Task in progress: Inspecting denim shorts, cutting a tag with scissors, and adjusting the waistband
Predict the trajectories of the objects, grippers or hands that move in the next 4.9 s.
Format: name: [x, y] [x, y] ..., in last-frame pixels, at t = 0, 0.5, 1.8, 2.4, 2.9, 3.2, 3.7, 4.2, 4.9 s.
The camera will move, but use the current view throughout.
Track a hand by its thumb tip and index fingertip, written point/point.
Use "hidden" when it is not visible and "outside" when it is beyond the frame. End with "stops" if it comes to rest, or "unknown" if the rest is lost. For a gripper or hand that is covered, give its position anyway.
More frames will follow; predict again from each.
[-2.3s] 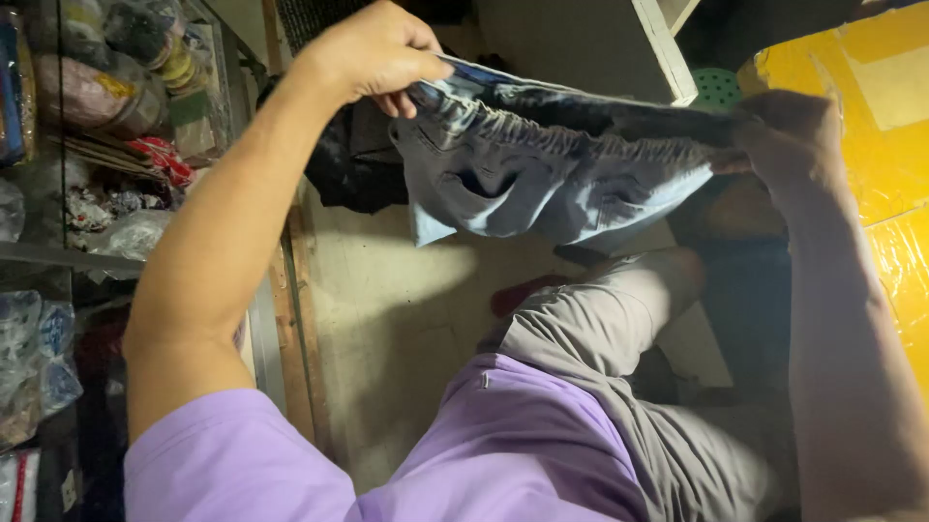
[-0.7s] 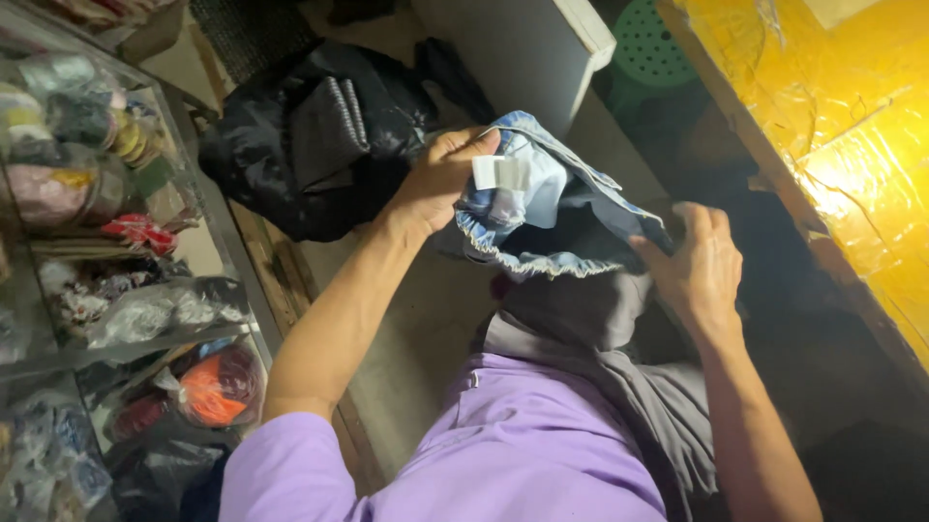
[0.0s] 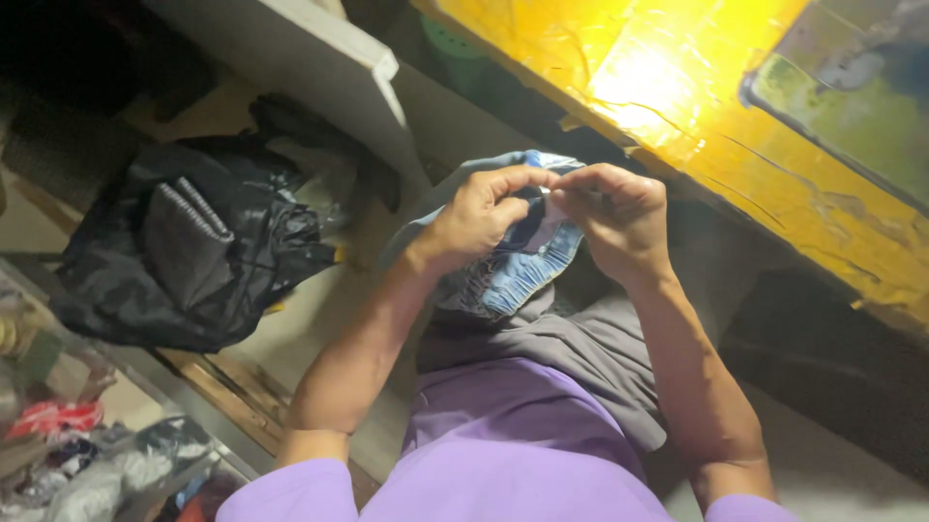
light blue denim shorts: [508, 254] [497, 244] [499, 229] [493, 231] [493, 229] [494, 228] [493, 228] [495, 223] [545, 229]
left hand: [525, 206]/[560, 182] [563, 239]/[581, 214] [534, 234]/[560, 207] [527, 235]/[556, 207] [543, 240]/[560, 207] [537, 240]/[561, 209] [530, 242]/[557, 211] [540, 244]/[560, 216] [623, 249]/[616, 220]
right hand: [549, 195]/[548, 185] [590, 199]/[591, 192] [560, 248]/[574, 234] [550, 249]/[570, 237] [550, 250]/[570, 238] [550, 250]/[569, 238] [549, 249]/[568, 239] [558, 249]/[579, 234] outside

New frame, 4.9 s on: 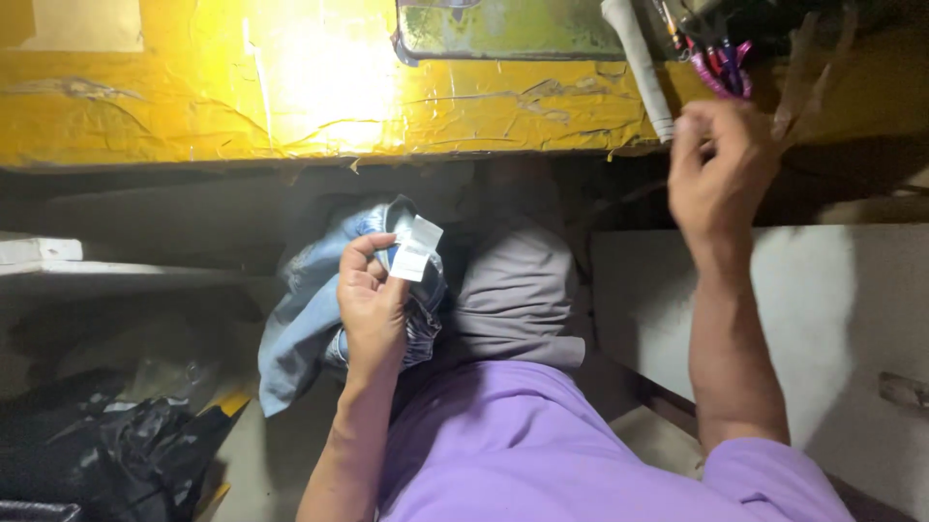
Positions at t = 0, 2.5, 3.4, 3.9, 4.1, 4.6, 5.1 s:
light blue denim shorts: [334, 297] [313, 288] [318, 317] [313, 315] [316, 315] [319, 309] [323, 305]
pink-handled scissors: [708, 52] hidden hidden [518, 303] [496, 297] [486, 293] [490, 300]
left hand: [414, 260]/[389, 239] [363, 272]/[361, 252] [392, 251]/[387, 253] [393, 250]/[386, 256] [397, 252]/[392, 255] [395, 255]/[400, 250] [400, 261]/[407, 254]

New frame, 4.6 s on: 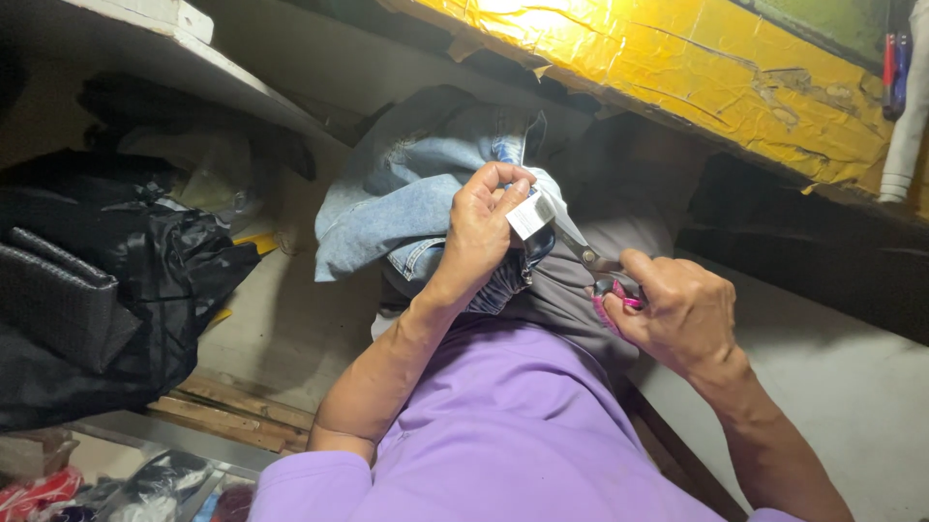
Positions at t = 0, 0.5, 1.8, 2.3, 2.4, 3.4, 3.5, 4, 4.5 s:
light blue denim shorts: [424, 203] [432, 201] [437, 204] [439, 203] [439, 203] [400, 206] [399, 207] [337, 222] [280, 226]
pink-handled scissors: [598, 265] [592, 273] [584, 283] [578, 286] [578, 286] [766, 151] [792, 132] stops
left hand: [526, 183]/[531, 180] [530, 192]/[539, 188] [518, 202]/[526, 190] [520, 204]/[528, 192] [520, 205]/[528, 193] [307, 196]/[289, 158] [298, 198]/[278, 163] [253, 268]/[168, 207] [129, 298]/[137, 260]
right hand: [606, 298]/[628, 273] [599, 305]/[610, 284] [587, 321]/[593, 297] [576, 316]/[581, 297] [576, 316]/[579, 298] unknown

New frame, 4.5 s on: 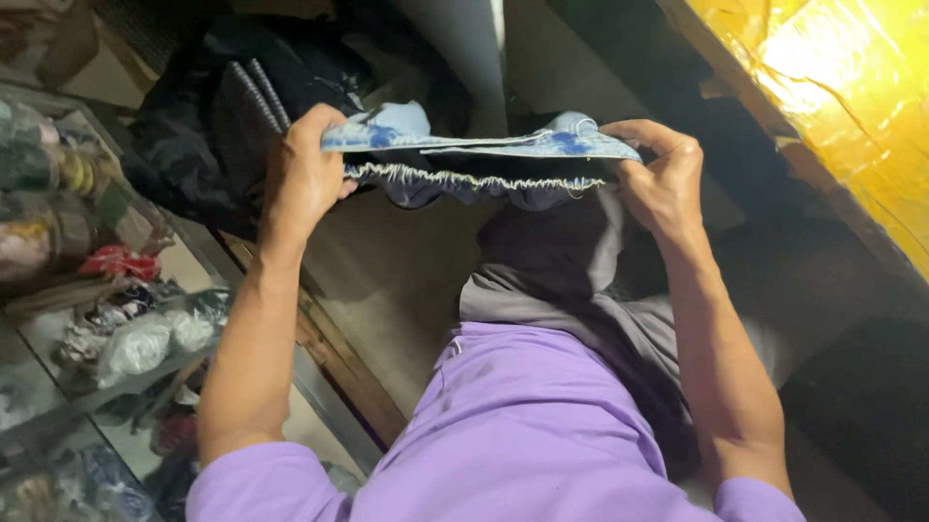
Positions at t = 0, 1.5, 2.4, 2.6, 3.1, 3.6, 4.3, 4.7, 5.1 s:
light blue denim shorts: [472, 157] [366, 47] [365, 37] [380, 31] [409, 18] [433, 21] [647, 194] [683, 141] [663, 144]
left hand: [333, 148]/[354, 124] outside outside outside outside outside [681, 165]/[688, 153] [663, 188]/[679, 180] [666, 211]/[664, 203]
right hand: [620, 156]/[604, 130] outside [535, 91]/[554, 103] [519, 73]/[530, 23] outside [565, 85]/[599, 2] [706, 174]/[719, 162] [695, 185]/[699, 188] [668, 205]/[670, 207]

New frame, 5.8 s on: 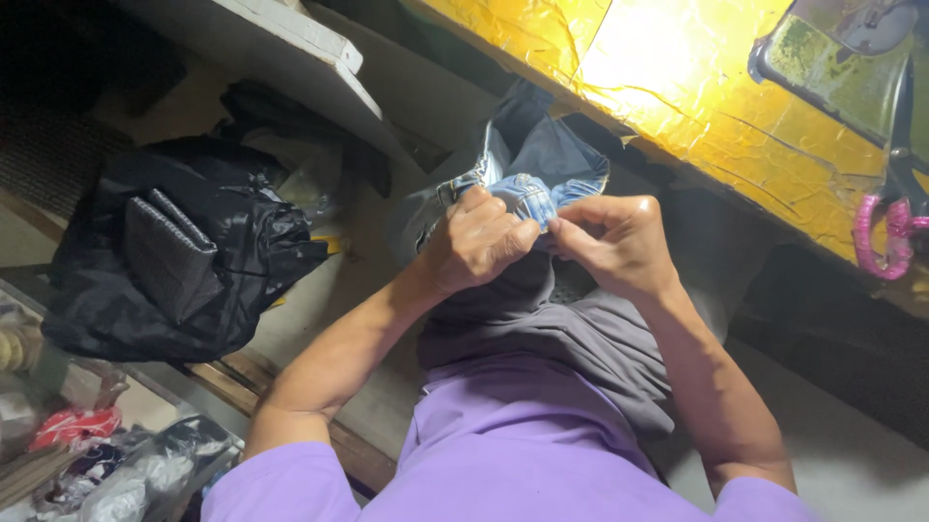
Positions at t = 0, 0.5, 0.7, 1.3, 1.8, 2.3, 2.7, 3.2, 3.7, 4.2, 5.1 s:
left hand: [532, 232]/[538, 224] [532, 226]/[539, 220] [526, 226]/[533, 223] [515, 225]/[520, 231] [526, 234]/[533, 231] [536, 236]/[540, 232] [534, 240]/[538, 236] [531, 240]/[536, 235] [528, 243]/[532, 238] [534, 236]/[533, 233] [526, 236]/[529, 234]
right hand: [552, 225]/[545, 227] [557, 220]/[555, 225] [609, 212]/[604, 227] [634, 218]/[635, 242] [556, 235]/[548, 222] [554, 232]/[549, 221] [550, 231]/[549, 223] [554, 235]/[555, 236] [568, 237]/[569, 238] [557, 239]/[564, 238] [588, 247]/[597, 248]

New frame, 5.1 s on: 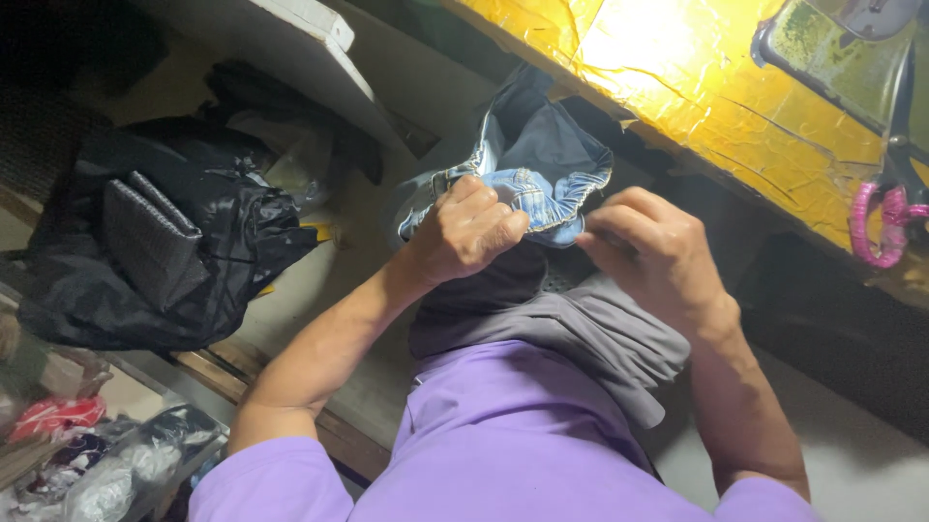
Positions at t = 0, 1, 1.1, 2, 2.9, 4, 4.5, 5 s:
light blue denim shorts: [523, 171] [521, 167] [521, 169] [519, 174] [514, 182] [487, 211] [482, 212] [469, 204]
left hand: [522, 222]/[524, 220] [519, 214]/[522, 210] [521, 218]/[521, 214] [531, 222]/[529, 214] [525, 241]/[526, 229] [428, 190]/[426, 195] [515, 232]/[532, 221] [504, 239]/[518, 232]
right hand: [584, 234]/[594, 236] [554, 235]/[558, 236] [567, 214]/[566, 218] [542, 206]/[540, 204] [529, 214]/[539, 215] [549, 220]/[540, 219] [568, 168]/[556, 185] [534, 217]/[525, 215]

